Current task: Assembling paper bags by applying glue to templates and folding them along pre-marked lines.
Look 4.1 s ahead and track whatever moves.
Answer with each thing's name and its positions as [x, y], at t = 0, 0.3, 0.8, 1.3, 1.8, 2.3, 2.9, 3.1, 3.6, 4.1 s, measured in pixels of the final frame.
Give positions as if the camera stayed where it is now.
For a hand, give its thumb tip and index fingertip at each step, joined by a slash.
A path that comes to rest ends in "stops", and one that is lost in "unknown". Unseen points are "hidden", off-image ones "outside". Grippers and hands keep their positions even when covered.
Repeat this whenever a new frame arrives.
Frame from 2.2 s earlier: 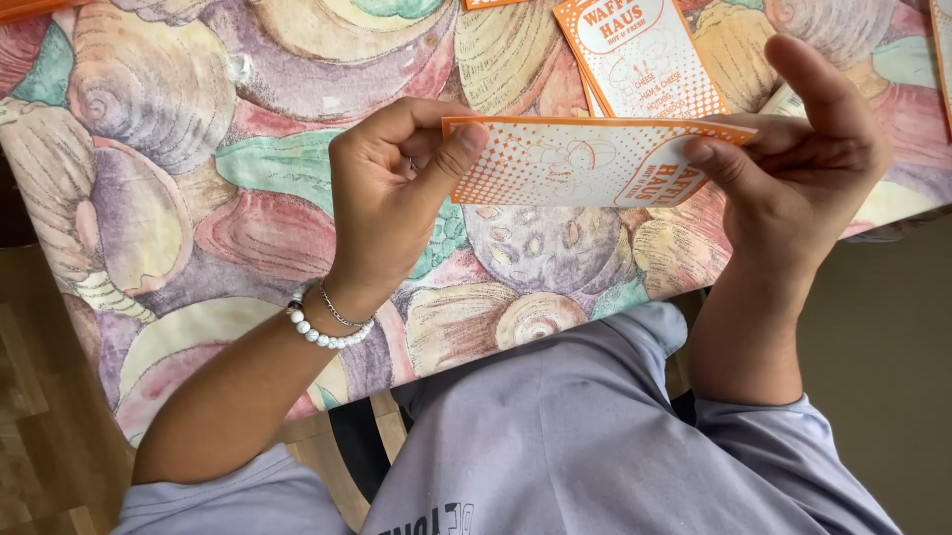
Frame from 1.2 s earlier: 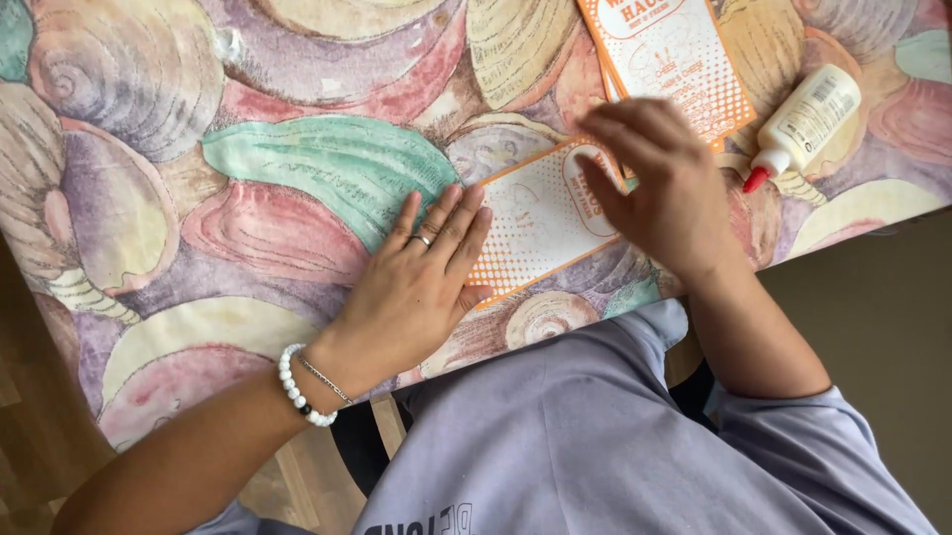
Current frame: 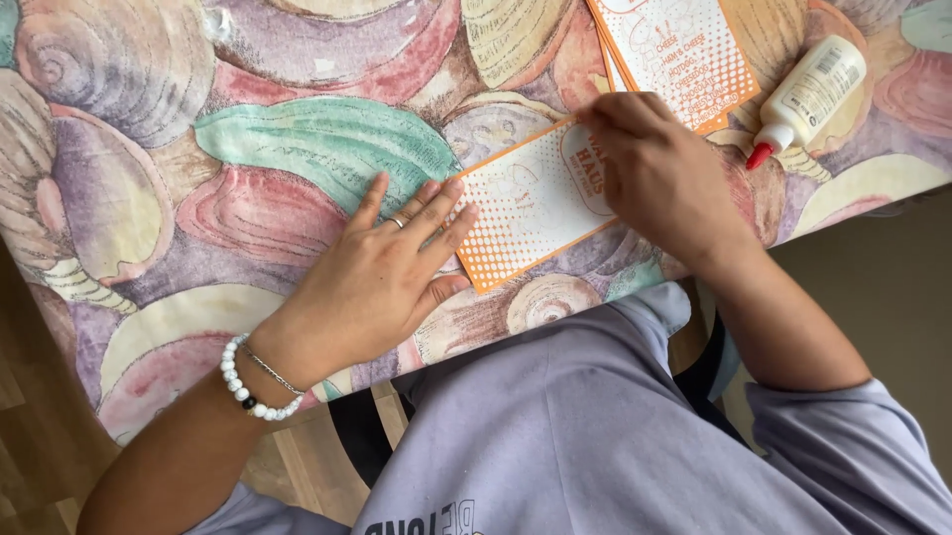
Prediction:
orange and white Waffle Haus paper bag: [537, 201] [557, 219] [610, 231] [832, 121] outside outside outside stops
orange and white Waffle Haus bag template: [672, 48] [672, 48] [672, 48] [672, 48] [672, 48] [658, 22] [687, 0] [696, 12] outside [666, 43]
left hand: [470, 288]/[476, 211] [501, 321]/[520, 244] [534, 143]/[547, 120] [633, 130]/[676, 72] [646, 150]/[662, 87] [637, 132]/[641, 127] [672, 93]/[693, 80] [684, 100]/[705, 91] [727, 134]/[757, 10] [614, 200]/[590, 150]
right hand: [619, 145]/[580, 114] [531, 328]/[545, 208] [695, 273]/[671, 252] outside [936, 54]/outside outside [724, 98]/[799, 38] [763, 81]/[806, 35] [705, 101]/[769, 68] [819, 51]/[950, 5]

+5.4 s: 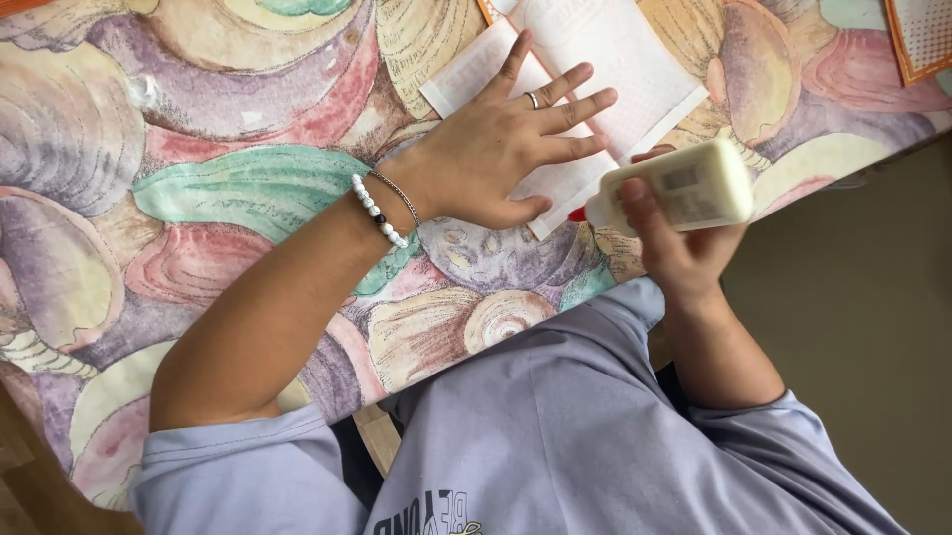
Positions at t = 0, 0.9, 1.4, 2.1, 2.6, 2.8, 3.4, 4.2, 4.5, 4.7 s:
orange and white Waffle Haus bag template: [565, 92] [564, 97] [564, 94] [566, 94] [565, 91] [564, 95] [564, 90] [564, 91] [555, 107] [536, 118]
white glue bottle with red tip: [677, 190] [623, 221] [631, 214] [716, 155] [684, 176] [719, 155] [682, 178] [727, 148] [826, 137] [888, 129]
left hand: [549, 206]/[606, 144] [540, 217]/[594, 146] [538, 216]/[597, 147] [535, 214]/[599, 144] [539, 214]/[598, 146] [539, 217]/[598, 145] [540, 212]/[599, 145] [537, 215]/[598, 145] [572, 213]/[599, 144] [545, 215]/[593, 140]
right hand: [636, 185]/[653, 171] [581, 218]/[608, 204] [590, 215]/[669, 196] [675, 144]/[728, 143] [653, 161]/[679, 158] [688, 142]/[782, 144] [653, 163]/[670, 156] [694, 136]/[749, 137] [807, 115]/[855, 119] [935, 124]/[890, 107]

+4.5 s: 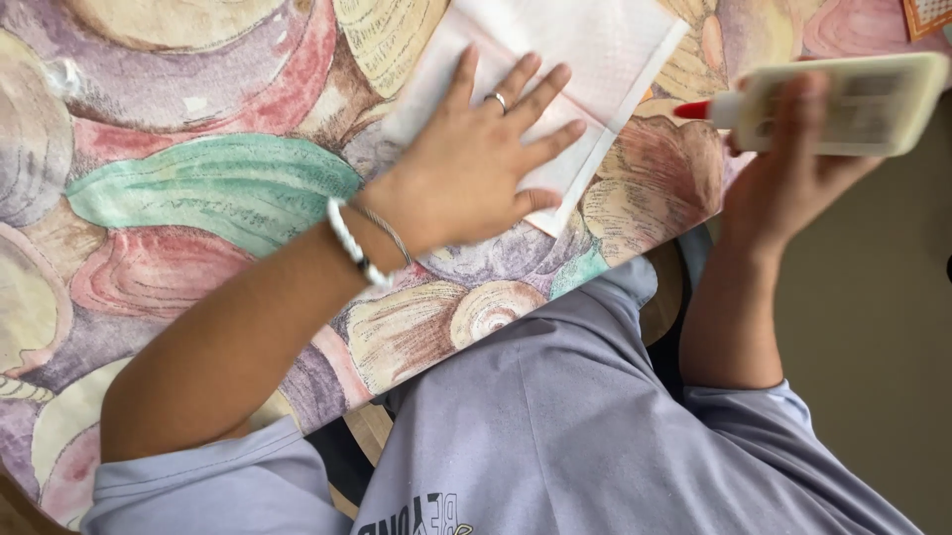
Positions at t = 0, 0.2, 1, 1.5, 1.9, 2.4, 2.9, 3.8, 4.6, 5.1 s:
orange and white Waffle Haus bag template: [535, 82] [514, 96] [555, 87] stops
white glue bottle with red tip: [830, 107] [895, 97] [653, 214] [665, 221] [709, 193] [701, 195] [753, 176] [804, 145] [819, 136] [806, 141]
left hand: [558, 199]/[585, 122] [529, 203]/[578, 118] [565, 200]/[591, 141] [546, 222]/[580, 154] stops
right hand: [808, 82]/[858, 84] [947, 89]/[895, 70] [604, 207]/[638, 183] [615, 206]/[634, 196] [657, 172]/[683, 167] [650, 177]/[679, 169] [701, 153]/[795, 141] [764, 123]/[847, 133] [784, 113]/[852, 128] [778, 117]/[842, 125]

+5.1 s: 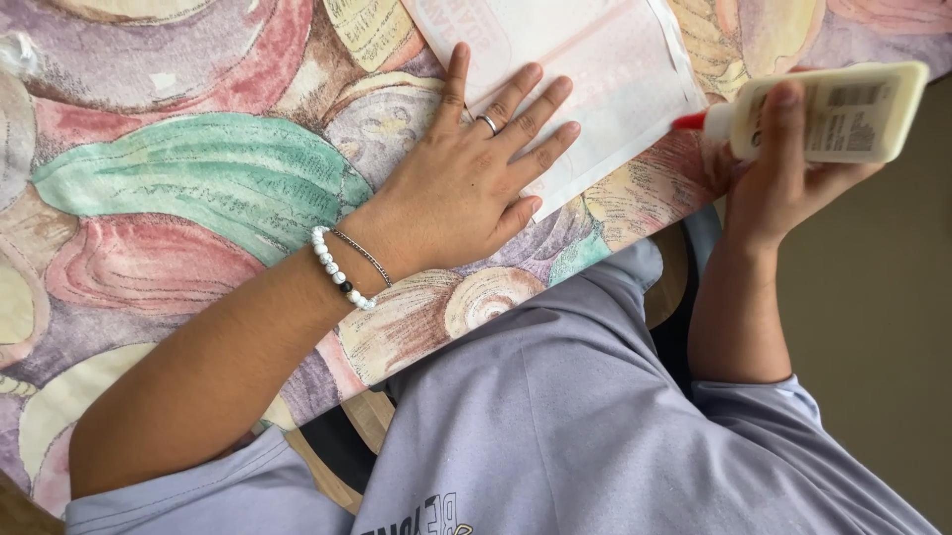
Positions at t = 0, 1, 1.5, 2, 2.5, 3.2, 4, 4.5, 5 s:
orange and white Waffle Haus bag template: [553, 56] [563, 85] [563, 82] [561, 85] [548, 82] stops
white glue bottle with red tip: [821, 114] [841, 34] [841, 34] [841, 34] [841, 34] [850, 112] [770, 146] [776, 151] [777, 150]
left hand: [541, 204]/[579, 128] [543, 212]/[571, 175] [532, 209]/[568, 173] [529, 210]/[565, 175] [536, 215]/[573, 170] [539, 216]/[582, 157] stops
right hand: [792, 88]/[861, 96] [649, 9]/outside [681, 163]/[711, 180] [690, 195]/[711, 183] [829, 25]/outside [804, 95]/[913, 93] [723, 126]/[810, 135] [727, 132]/[817, 139] [731, 126]/[817, 133]

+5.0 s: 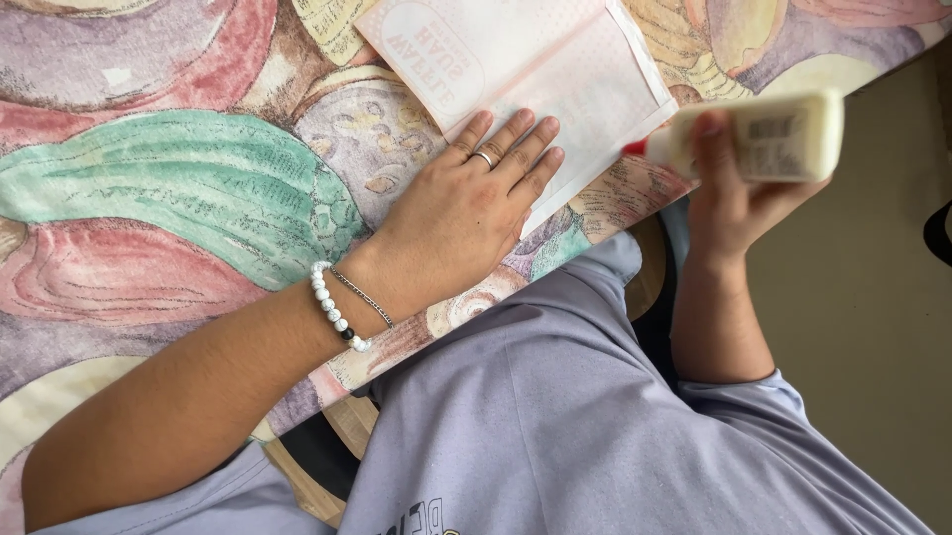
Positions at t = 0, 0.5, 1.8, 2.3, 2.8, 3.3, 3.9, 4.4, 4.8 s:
orange and white Waffle Haus bag template: [528, 70] [526, 68] [554, 107] [615, 130] [568, 248] [628, 134] [567, 81] [560, 126] [561, 142]
white glue bottle with red tip: [751, 140] [777, 117] [819, 3] stops
left hand: [523, 213]/[563, 151] [523, 214]/[562, 152] [519, 204]/[536, 195] [495, 188]/[406, 239] [548, 171]/[539, 198] [510, 116]/[507, 116] [474, 87]/[455, 32] [481, 51]/[491, 22] [477, 43]/[488, 36]
right hand: [706, 118]/[788, 123] [731, 100]/[819, 111] [600, 48]/outside [660, 72]/[653, 70] [591, 146]/[578, 161] outside [614, 30]/outside [656, 31]/outside [662, 22]/outside

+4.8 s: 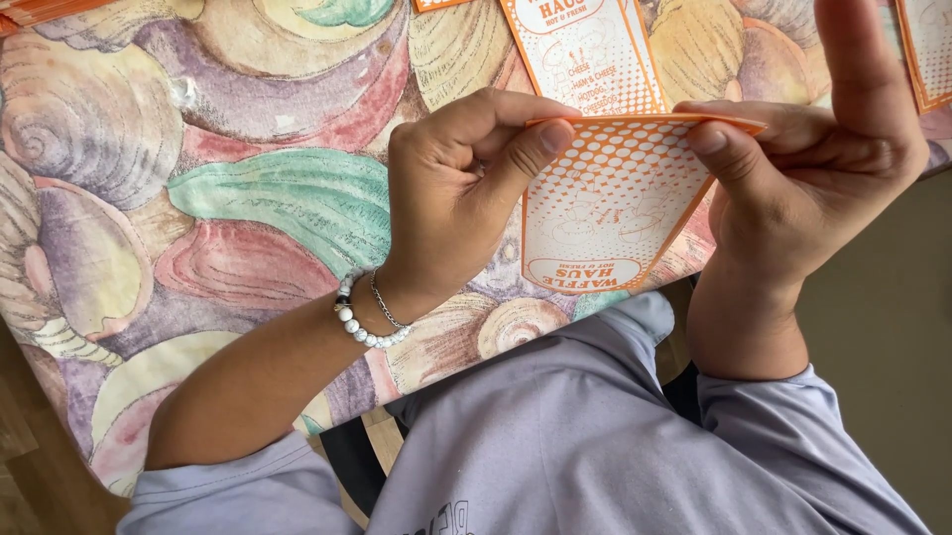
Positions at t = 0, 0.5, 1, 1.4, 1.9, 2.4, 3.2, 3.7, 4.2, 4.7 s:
orange and white Waffle Haus bag template: [613, 201] [614, 199] [607, 174] [591, 117] [590, 148] [593, 147] [609, 163] [641, 219] [626, 226] [631, 222]
left hand: [564, 128]/[571, 124] [566, 129]/[573, 124] [561, 128]/[565, 102] [473, 63]/[481, 37] [525, 79]/[521, 73] [514, 78]/[514, 77] [527, 96]/[529, 105] [590, 288]/[603, 217] [582, 273]/[578, 208] [584, 270]/[587, 213]
right hand: [698, 123]/[848, 3] [706, 126]/[824, 9] [617, 127]/[710, 1] [659, 176]/[745, 51] [702, 159]/[816, 54] [723, 121]/[841, 44] [744, 123]/[853, 37] [698, 147]/[719, 108] [639, 191]/[622, 172] [739, 169]/[714, 157]

